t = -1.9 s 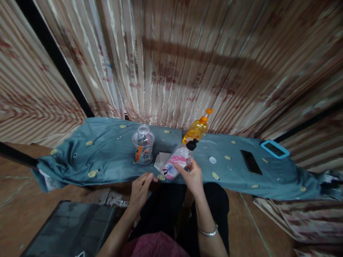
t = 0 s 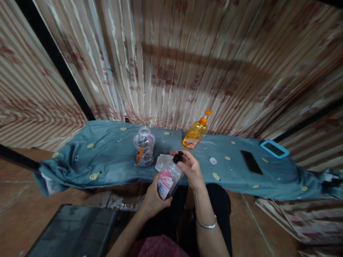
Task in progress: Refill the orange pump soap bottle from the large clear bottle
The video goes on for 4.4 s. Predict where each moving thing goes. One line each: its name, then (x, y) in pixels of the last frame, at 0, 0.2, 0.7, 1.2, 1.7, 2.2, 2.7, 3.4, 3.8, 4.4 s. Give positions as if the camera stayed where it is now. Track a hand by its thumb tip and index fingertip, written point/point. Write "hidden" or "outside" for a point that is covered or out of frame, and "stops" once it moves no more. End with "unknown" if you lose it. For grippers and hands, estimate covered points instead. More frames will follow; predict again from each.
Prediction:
small clear bottle with pink label: (168, 179) (168, 178) (167, 177) (165, 176) (175, 154) (175, 152) (175, 153) (175, 153) (175, 153) hidden
black bottle cap: (178, 157) (176, 157) (176, 154) (197, 155) (199, 167) (199, 167) (199, 167) (199, 167) (199, 167) hidden
large clear bottle with silver and orange label: (144, 148) (144, 148) (144, 148) (144, 148) (144, 148) (144, 148) (144, 148) (144, 144) (144, 148) (188, 182)
left hand: (169, 197)/(165, 173) (168, 195)/(163, 173) (167, 194)/(162, 172) (167, 192)/(160, 171) (177, 170)/(169, 152) (177, 165)/(168, 148) (160, 171)/(162, 169) (153, 154)/(139, 142) (155, 159)/(143, 150) (201, 206)/(192, 180)
right hand: (177, 162)/(177, 154) (179, 158)/(178, 153) (175, 158)/(175, 153) (192, 154)/(193, 154) (195, 167)/(204, 161) (188, 174)/(196, 166) (187, 178)/(193, 170) (176, 195)/(181, 184) (171, 193)/(174, 181) (213, 207)/(194, 195)

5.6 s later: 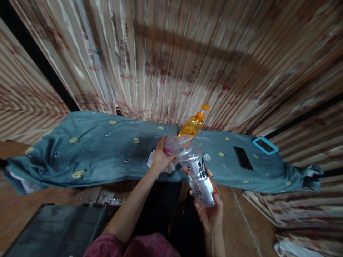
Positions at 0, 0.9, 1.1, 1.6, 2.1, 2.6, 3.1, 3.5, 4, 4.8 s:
large clear bottle with silver and orange label: (197, 175) (204, 186) (205, 186) (207, 187) (208, 188) (209, 188) (211, 187) (212, 188) (210, 187) (210, 185)
right hand: (214, 192)/(206, 180) (225, 214)/(216, 196) (225, 214)/(217, 197) (229, 215)/(219, 197) (230, 217)/(220, 199) (233, 218)/(223, 198) (234, 218)/(222, 197) (237, 218)/(224, 198) (234, 216)/(222, 194) (234, 216)/(222, 195)

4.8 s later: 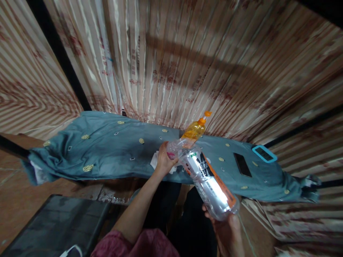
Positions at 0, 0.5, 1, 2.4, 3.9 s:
right hand: (230, 209)/(220, 193) (230, 211)/(221, 192) (231, 209)/(220, 198) (231, 209)/(223, 199) (232, 210)/(226, 199)

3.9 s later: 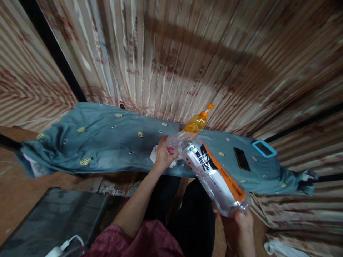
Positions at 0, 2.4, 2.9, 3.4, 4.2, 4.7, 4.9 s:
right hand: (234, 205)/(227, 193) (233, 210)/(226, 194) (232, 205)/(226, 194) (231, 208)/(221, 202) (228, 207)/(219, 196) stops

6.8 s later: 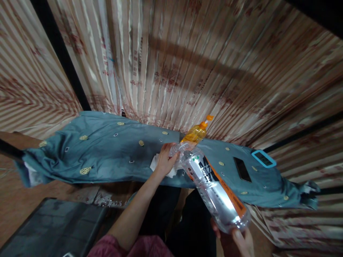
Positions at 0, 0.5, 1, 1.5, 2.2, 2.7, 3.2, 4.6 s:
right hand: (234, 222)/(224, 211) (236, 224)/(226, 213) (236, 226)/(225, 219) (234, 225)/(226, 217) (234, 226)/(227, 217) (234, 226)/(227, 220) (234, 225)/(227, 217) (233, 225)/(226, 217)

